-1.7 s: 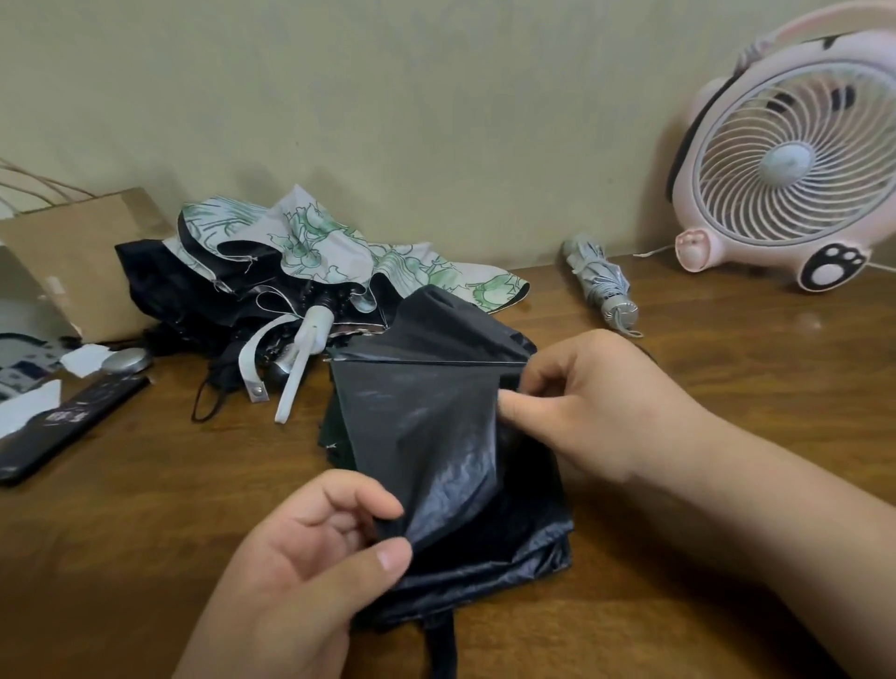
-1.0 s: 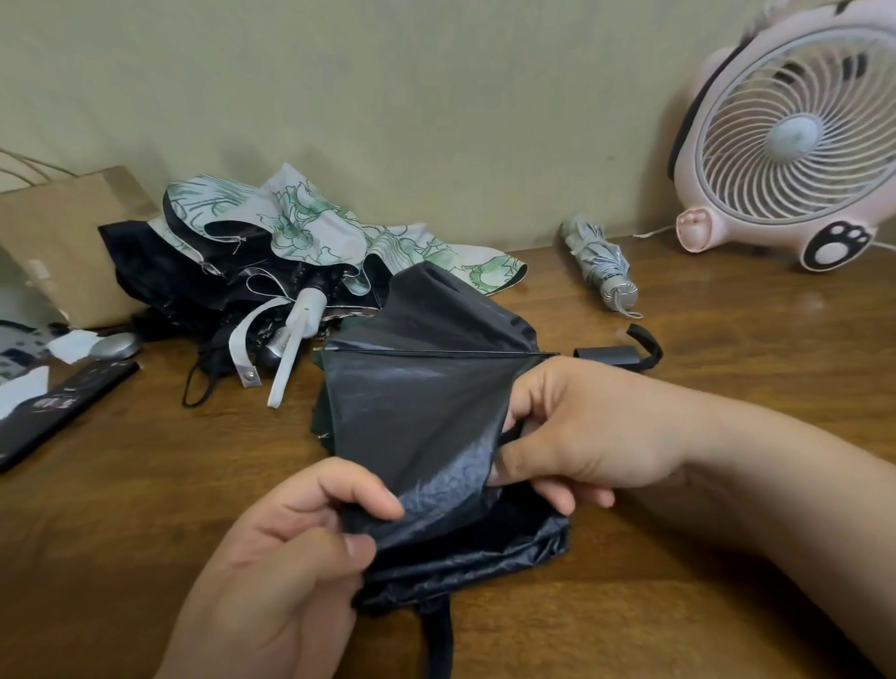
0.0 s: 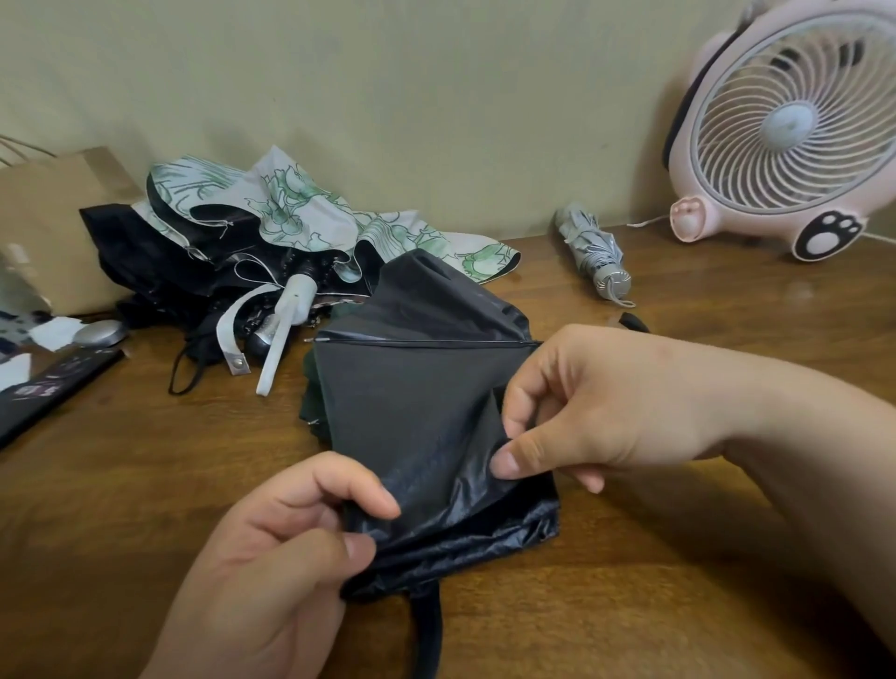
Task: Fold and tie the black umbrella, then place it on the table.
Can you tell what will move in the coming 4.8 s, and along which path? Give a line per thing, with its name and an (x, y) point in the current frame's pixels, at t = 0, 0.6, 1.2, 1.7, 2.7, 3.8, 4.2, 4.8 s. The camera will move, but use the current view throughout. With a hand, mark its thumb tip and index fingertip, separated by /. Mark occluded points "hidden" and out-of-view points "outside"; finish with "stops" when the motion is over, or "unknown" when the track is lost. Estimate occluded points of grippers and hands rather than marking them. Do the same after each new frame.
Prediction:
black folding umbrella: (427, 410) (425, 411) (420, 412) (448, 411) (434, 412) (452, 387) (427, 397) (442, 396)
left hand: (393, 601)/(388, 519) (392, 592)/(388, 520) (380, 589)/(393, 532) (443, 421)/(406, 435) (454, 451)/(456, 341) (454, 470)/(447, 355) (440, 543)/(449, 457) (500, 497)/(442, 346)
right hand: (484, 462)/(524, 467) (528, 456)/(528, 434) (542, 504)/(581, 519) (532, 494)/(562, 530) (409, 432)/(418, 335) (412, 455)/(464, 329) (426, 442)/(470, 335) (468, 345)/(468, 298)

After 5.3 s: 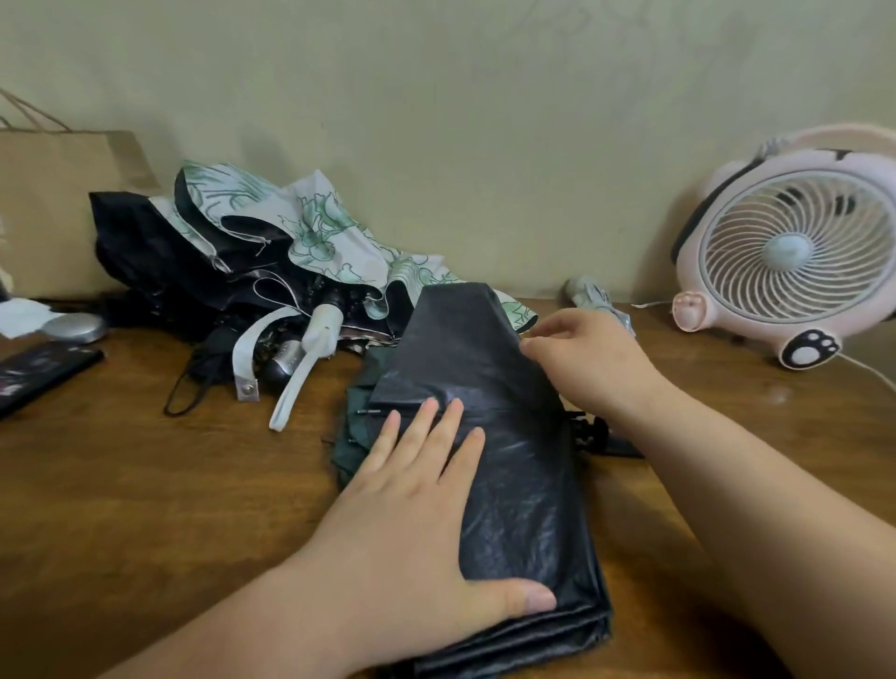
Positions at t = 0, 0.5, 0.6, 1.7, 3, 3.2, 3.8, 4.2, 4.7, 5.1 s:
black folding umbrella: (487, 459) (490, 453) (492, 453) (496, 498) (495, 495) (497, 495) (497, 496) (498, 500) (491, 500) (487, 516)
left hand: (556, 597)/(492, 412) (556, 595)/(494, 407) (556, 590)/(499, 408) (448, 473)/(400, 394) (481, 524)/(461, 497) (487, 543)/(477, 536) (476, 556)/(467, 533) (467, 575)/(474, 548) (457, 594)/(466, 570) (526, 437)/(526, 383)
right hand: (523, 338)/(521, 336) (508, 350)/(519, 290) (519, 350)/(535, 286) (549, 512)/(534, 403) (556, 477)/(574, 473) (541, 473)/(563, 460) (560, 510)/(542, 431) (573, 521)/(555, 472) (536, 531)/(518, 431) (526, 583)/(477, 507)

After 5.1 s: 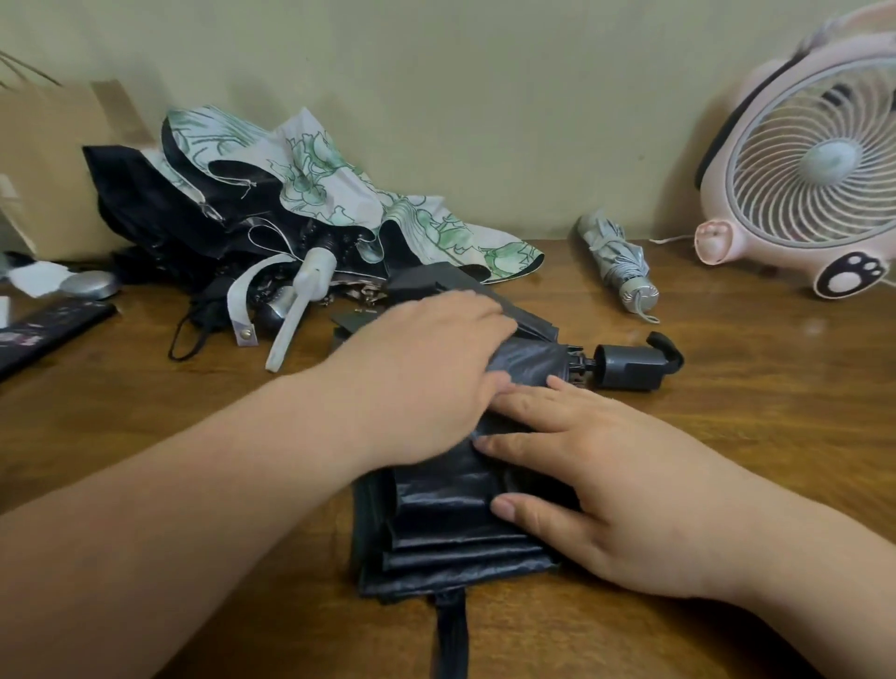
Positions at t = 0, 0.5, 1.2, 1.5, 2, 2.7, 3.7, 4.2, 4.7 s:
black folding umbrella: (469, 441) (487, 421) (486, 424) (479, 418) (484, 421) (489, 406) (485, 400) (467, 412) (460, 424)
left hand: (511, 364)/(516, 312) (527, 451)/(514, 325) (542, 474)/(539, 359) (519, 479)/(501, 343) (525, 497)/(510, 364) (478, 423)/(496, 361) (504, 444)/(516, 433) (435, 348)/(399, 352) (418, 389)/(400, 353)
right hand: (497, 498)/(459, 433) (552, 409)/(531, 399) (525, 448)/(502, 375) (537, 480)/(506, 357) (546, 419)/(536, 384) (530, 242)/(529, 245) (569, 363)/(568, 355) (543, 446)/(553, 439) (548, 408)/(556, 392)

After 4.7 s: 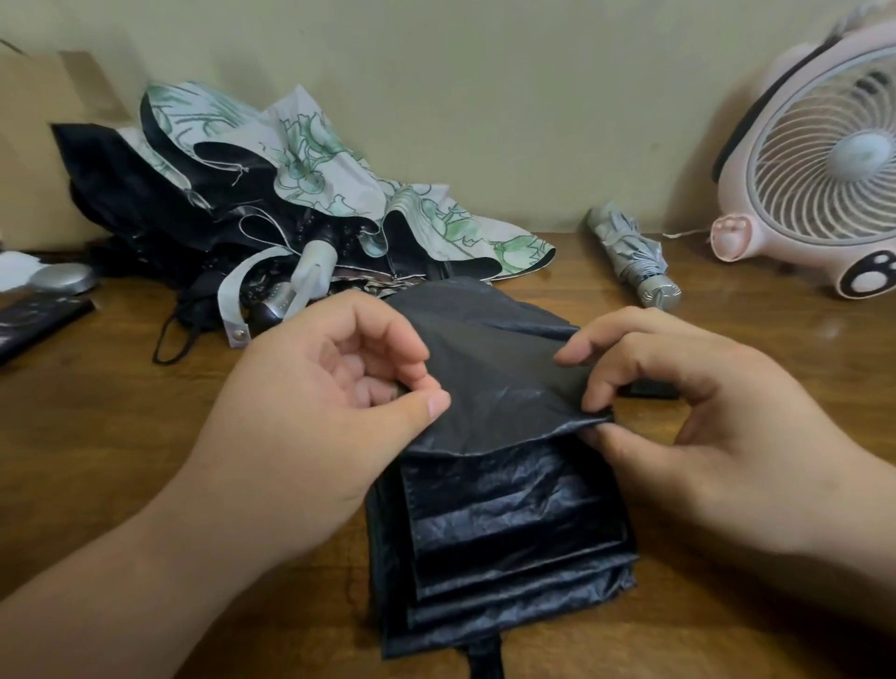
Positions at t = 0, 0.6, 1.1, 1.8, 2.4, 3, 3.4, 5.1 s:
black folding umbrella: (490, 448) (499, 451) (503, 460) (491, 439) (489, 431) (495, 454) (510, 425) (486, 399)
left hand: (441, 407)/(424, 369) (466, 474)/(476, 428) (543, 411)/(557, 349) (546, 572)/(539, 420) (516, 443)/(512, 332) (538, 527)/(526, 364) (536, 512)/(570, 461) (589, 582)/(641, 534)
right hand: (586, 428)/(598, 412) (596, 443)/(563, 423) (594, 460)/(565, 459) (517, 437)/(501, 337) (563, 520)/(491, 433) (535, 452)/(511, 338) (598, 338)/(575, 319) (547, 274)/(549, 237)

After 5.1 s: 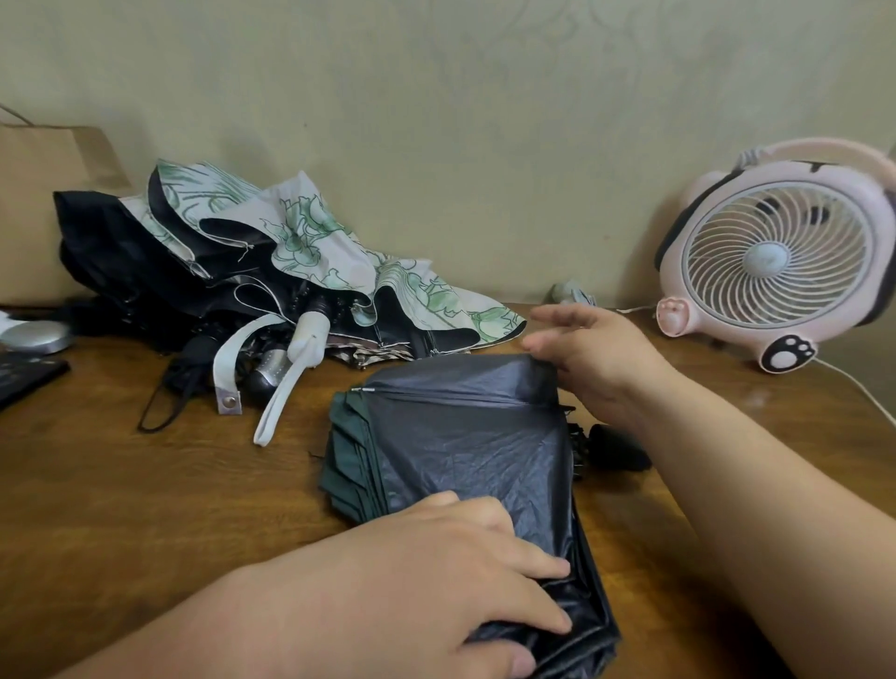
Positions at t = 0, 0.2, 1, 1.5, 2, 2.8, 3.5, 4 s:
black folding umbrella: (476, 469) (472, 463) (467, 468) (481, 511) (490, 509) (492, 523) (491, 543) (485, 517)
left hand: (581, 649)/(621, 600) (544, 636)/(588, 605) (552, 632)/(593, 601) (426, 384)/(380, 377) (436, 382)/(423, 339) (454, 482)/(447, 457) (500, 473)/(476, 405) (409, 453)/(442, 383)
right hand: (525, 351)/(526, 318) (549, 308)/(555, 284) (562, 326)/(543, 301) (545, 454)/(538, 398) (583, 396)/(598, 351) (559, 457)/(541, 411) (548, 461)/(537, 432) (567, 416)/(577, 332)

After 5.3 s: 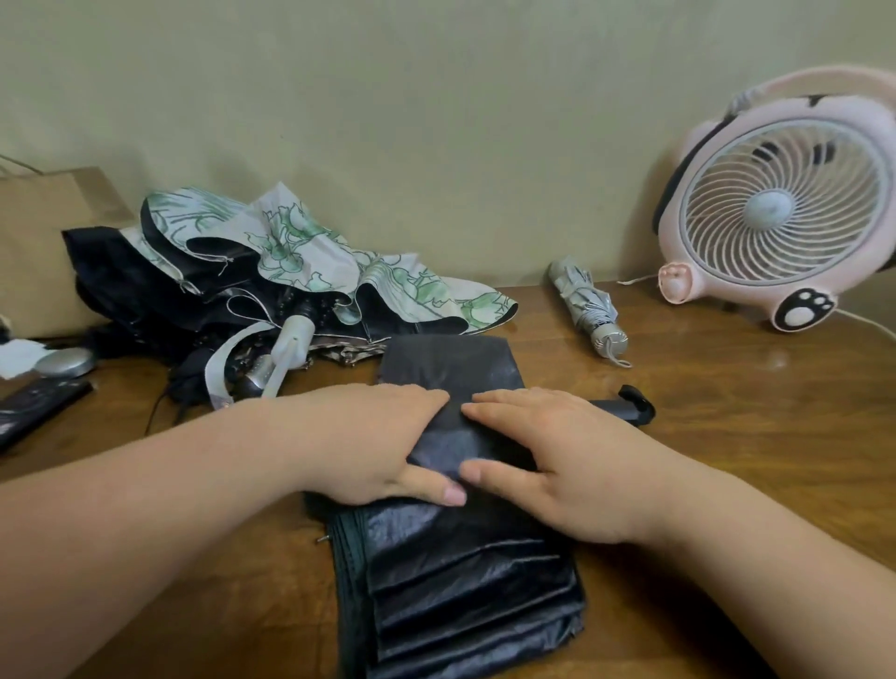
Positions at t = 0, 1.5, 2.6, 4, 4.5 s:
black folding umbrella: (455, 483) (513, 482) (492, 395) (402, 334) (373, 312)
left hand: (465, 492)/(449, 403) (534, 495)/(493, 446) (486, 368)/(466, 362) (445, 355)/(419, 300) (360, 338)/(361, 332)
right hand: (460, 463)/(452, 390) (590, 442)/(577, 417) (574, 349)/(561, 325) (345, 221)/(354, 230) (401, 286)/(442, 140)

